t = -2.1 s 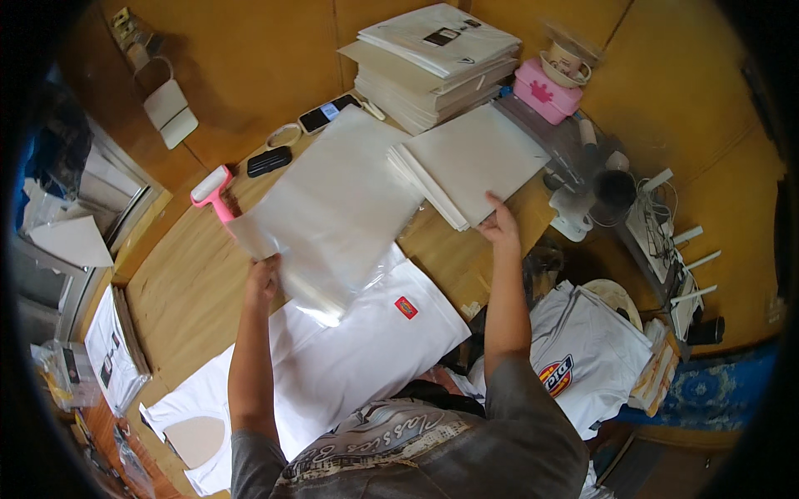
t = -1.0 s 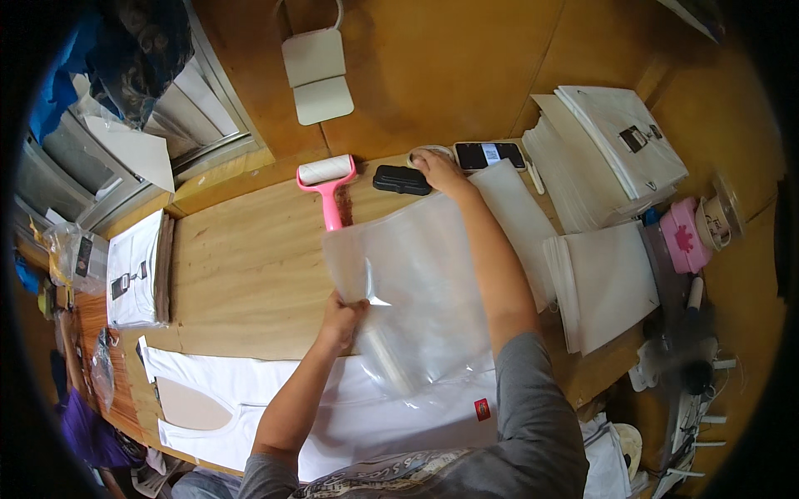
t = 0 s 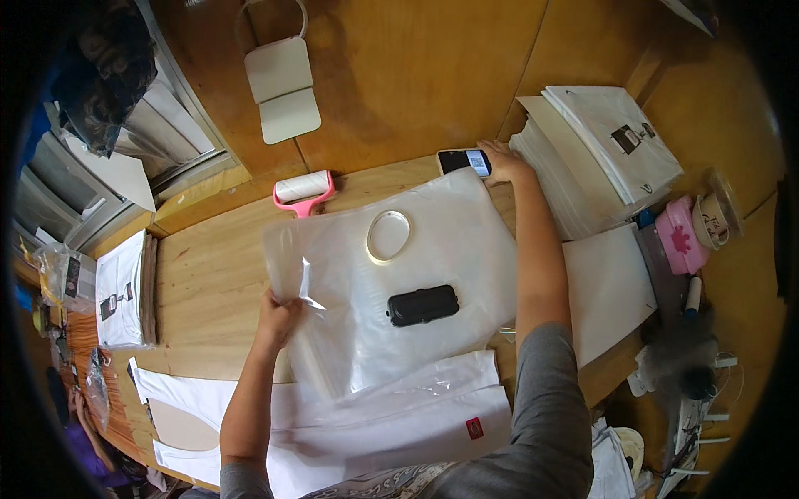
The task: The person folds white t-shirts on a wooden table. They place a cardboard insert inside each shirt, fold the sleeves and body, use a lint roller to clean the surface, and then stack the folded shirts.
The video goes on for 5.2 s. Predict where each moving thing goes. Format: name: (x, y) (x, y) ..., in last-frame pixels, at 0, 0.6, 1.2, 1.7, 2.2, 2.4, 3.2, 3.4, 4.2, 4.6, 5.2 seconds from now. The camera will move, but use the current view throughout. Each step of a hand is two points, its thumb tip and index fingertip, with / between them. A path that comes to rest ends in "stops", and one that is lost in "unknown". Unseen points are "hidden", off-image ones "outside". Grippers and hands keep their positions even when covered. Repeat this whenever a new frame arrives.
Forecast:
stack of clear plastic bags: (393, 277) (401, 265) (412, 246) (401, 244) (408, 244) (413, 244) (432, 236) (431, 233) (418, 231) stops
smartphone: (467, 162) (498, 134) (492, 203) stops
small white thread snips: (522, 184) (522, 184) (522, 184) (522, 184) (514, 176) (514, 178) (530, 167) (525, 168) (465, 226) stops
white Dickies t-shirt: (343, 430) (343, 430) (343, 430) (343, 430) (343, 430) (343, 430) (343, 430) (343, 430) (343, 430) (324, 415) (322, 387)
left hand: (297, 300)/(299, 284) (293, 260)/(291, 255) (312, 219)/(313, 203) (303, 228)/(303, 215) (317, 229)/(313, 217) (324, 236)/(316, 221) (351, 232)/(344, 215) (363, 227)/(348, 208) (192, 442)/(163, 424) (238, 438)/(223, 419) (258, 409)/(248, 398)
right hand: (493, 184)/(482, 142) (506, 166)/(518, 126) (475, 229)/(501, 207) (483, 194)/(495, 187) (518, 175)/(519, 177) (515, 183)/(521, 177) (534, 177)/(535, 175) (534, 176)/(536, 168) (446, 281)/(440, 262) (495, 375)/(505, 366) (509, 334)/(523, 305)

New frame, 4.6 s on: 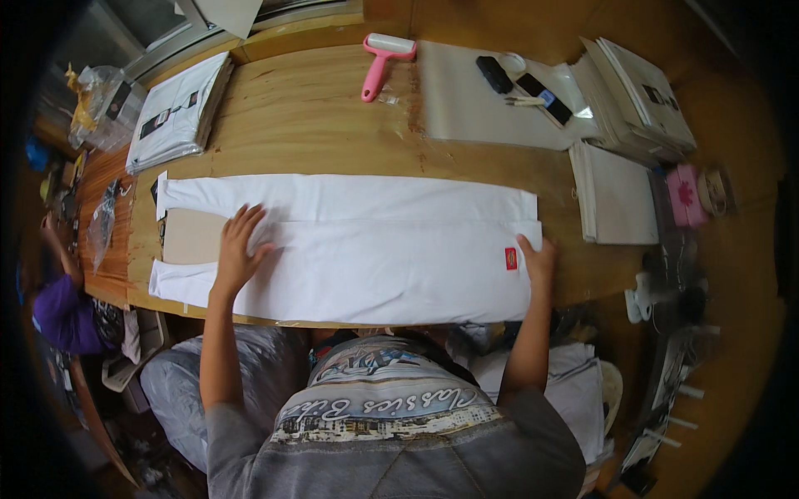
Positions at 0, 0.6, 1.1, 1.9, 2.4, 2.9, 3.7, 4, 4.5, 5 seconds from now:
pink lint roller: (383, 59) (383, 59) (383, 59) (383, 59) (383, 59) (383, 59) (383, 59) (383, 59) (362, 46) (333, 241)
white Dickies t-shirt: (356, 247) (364, 216) (369, 216) (377, 215) (371, 220) (351, 222) stops
cardboard insert: (194, 237) (203, 236) (206, 237) (211, 234) stops
left hand: (266, 245)/(260, 217) (300, 215)/(295, 200) (296, 216)/(291, 200) (333, 224)/(330, 201) (434, 313)/(459, 289) (434, 312)/(456, 281) (179, 282)/(166, 269) (200, 277)/(189, 255) (184, 298)/(177, 282) (181, 301)/(175, 283)
right hand: (523, 236)/(531, 236) (547, 188)/(559, 172) (544, 241)/(547, 215) (553, 264)/(559, 262) (557, 266)/(566, 260) (516, 212)/(529, 192) (302, 243)/(299, 211) (336, 177)/(333, 158) (352, 76)/(363, 51) (360, 243)/(345, 230)

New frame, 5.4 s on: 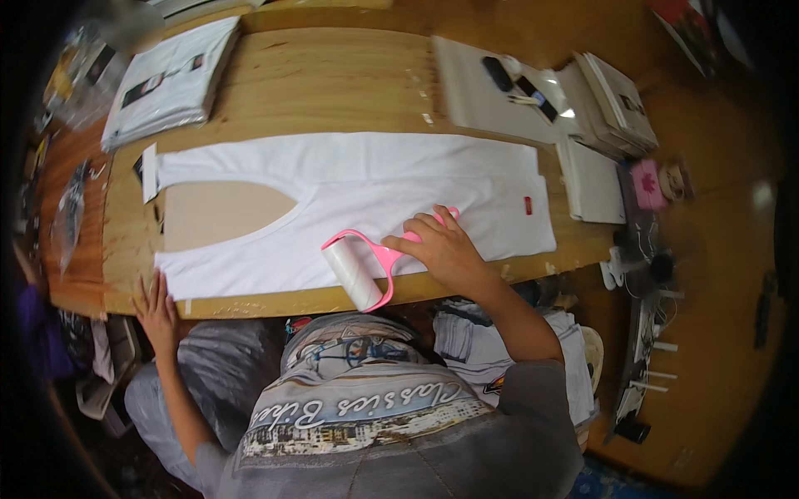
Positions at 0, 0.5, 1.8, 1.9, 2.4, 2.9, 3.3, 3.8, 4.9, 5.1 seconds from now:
pink lint roller: (372, 263) (435, 212) (349, 50) stops
white Dickies t-shirt: (356, 206) (356, 206) (384, 199) (380, 201) (374, 206) (434, 222) (434, 222) (382, 218) (334, 220) (335, 219)
cardboard insert: (225, 212) (225, 212) (225, 212) (225, 212) (225, 212) (225, 212) (225, 212) (225, 212) (265, 189) (270, 186)
left hand: (166, 294)/(160, 272) (333, 209)/(328, 176) (513, 164)/(499, 182) (490, 147)/(490, 174) (456, 188)/(446, 161) (510, 223)/(503, 186) (502, 266)/(503, 236) (502, 251)/(504, 238) (260, 261)/(250, 260) (282, 269)/(255, 264)
right hand: (432, 245)/(416, 235) (487, 196)/(470, 186) (527, 226)/(537, 216) (497, 237)/(499, 222) (499, 266)/(493, 249) (604, 317)/(602, 323) (537, 281)/(526, 264) (490, 164)/(471, 156) (299, 127)/(302, 118) (307, 127)/(310, 119)

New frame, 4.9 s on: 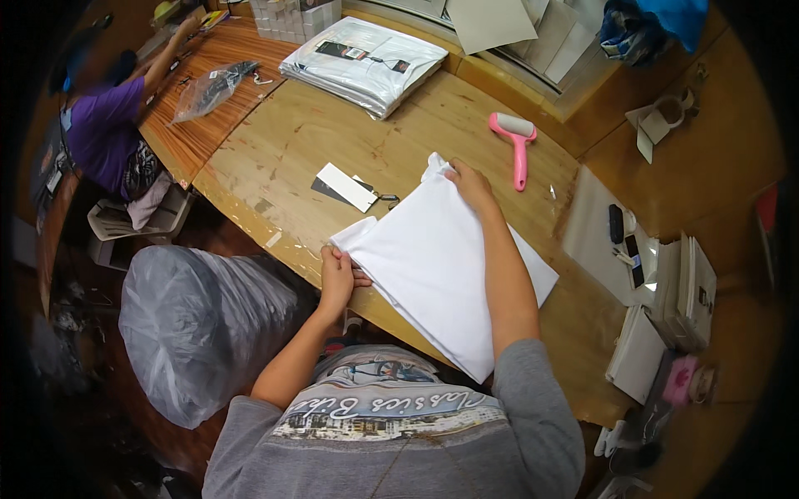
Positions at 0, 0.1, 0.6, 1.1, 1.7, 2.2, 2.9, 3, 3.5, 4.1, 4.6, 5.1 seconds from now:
pink lint roller: (516, 140) (516, 140) (516, 140) (516, 140) (516, 140) (516, 140) (516, 140) (516, 140) (516, 140) (516, 140) (527, 117) (502, 229)
white Dickies t-shirt: (437, 264) (440, 264) (440, 261) (435, 256) (435, 257) (429, 258) (497, 215) (483, 252) (469, 266) (467, 255) (483, 233) (461, 234)
left hand: (356, 253)/(346, 247) (371, 272)/(350, 253) (392, 283)/(390, 267) (352, 247)/(351, 230) (344, 240)/(341, 240) (356, 233)/(338, 225) (372, 204)/(377, 198) (361, 277)/(366, 269) (410, 322)/(427, 310) (480, 265)/(479, 225) (479, 318)/(477, 316) (466, 372)/(483, 366)
right hand: (449, 175)/(454, 169) (455, 179)/(460, 174) (460, 180)/(464, 175) (462, 164)/(457, 162) (457, 164)/(452, 163) (439, 177)/(449, 164) (539, 280)/(541, 267) (508, 330)/(507, 321) (500, 285)/(497, 273) (540, 212)/(541, 204) (531, 151)/(545, 133) (509, 267)/(514, 242)

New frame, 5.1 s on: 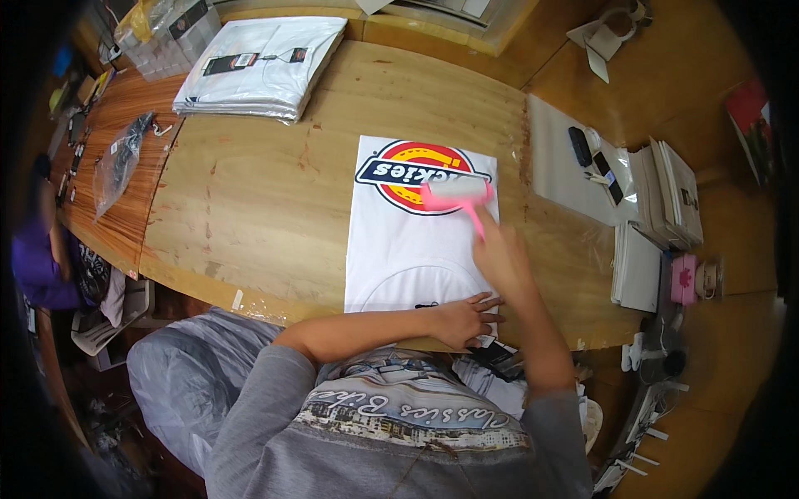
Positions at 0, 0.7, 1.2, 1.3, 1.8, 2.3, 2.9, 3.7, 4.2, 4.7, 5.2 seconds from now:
pink lint roller: (461, 200) (385, 115) (470, 348) (478, 366) (534, 324) (576, 253) (576, 253) (576, 253) (576, 253) (593, 207) (612, 173)
white Dickies t-shirt: (419, 233) (409, 237) (424, 245) (423, 247) (420, 245) (435, 257) (442, 252) (254, 33) (243, 61) (255, 52) (255, 52)
left hand: (475, 348)/(489, 335) (499, 315)/(509, 290) (452, 227)/(451, 209) (451, 228)/(451, 210) (444, 224)/(444, 202) (351, 314)/(321, 290) (422, 320)/(382, 308) (277, 247)/(260, 234) (226, 95)/(208, 122) (352, 195)/(327, 167) unknown
right hand: (482, 238)/(478, 209) (407, 144)/(406, 120) (471, 386)/(473, 374) (480, 408)/(484, 395) (529, 367)/(538, 354) (484, 341)/(479, 318) (475, 301)/(454, 291) (309, 41)/(310, 36) (398, 117)/(405, 90) (597, 239)/(610, 226) (508, 404)/(518, 401)

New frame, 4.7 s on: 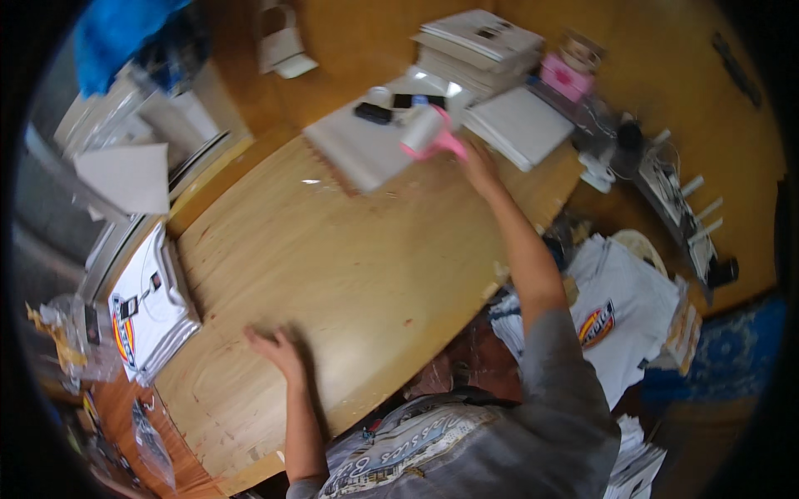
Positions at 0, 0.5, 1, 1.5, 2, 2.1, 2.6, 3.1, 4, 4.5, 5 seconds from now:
pink lint roller: (433, 136) (414, 96) stops
white Dickies t-shirt: (605, 312) (605, 312) (625, 326) (720, 347) (695, 411) (683, 430) (581, 490) outside (227, 401) (365, 338) (239, 136)
right hand: (458, 154)/(456, 134) (558, 319)/(562, 310) (536, 373)/(534, 372) (621, 375)/(618, 365) (646, 375)/(643, 370) (636, 370)/(634, 360) (558, 301)/(557, 288) (536, 289)/(523, 285) (616, 27)/(600, 14) outside unknown

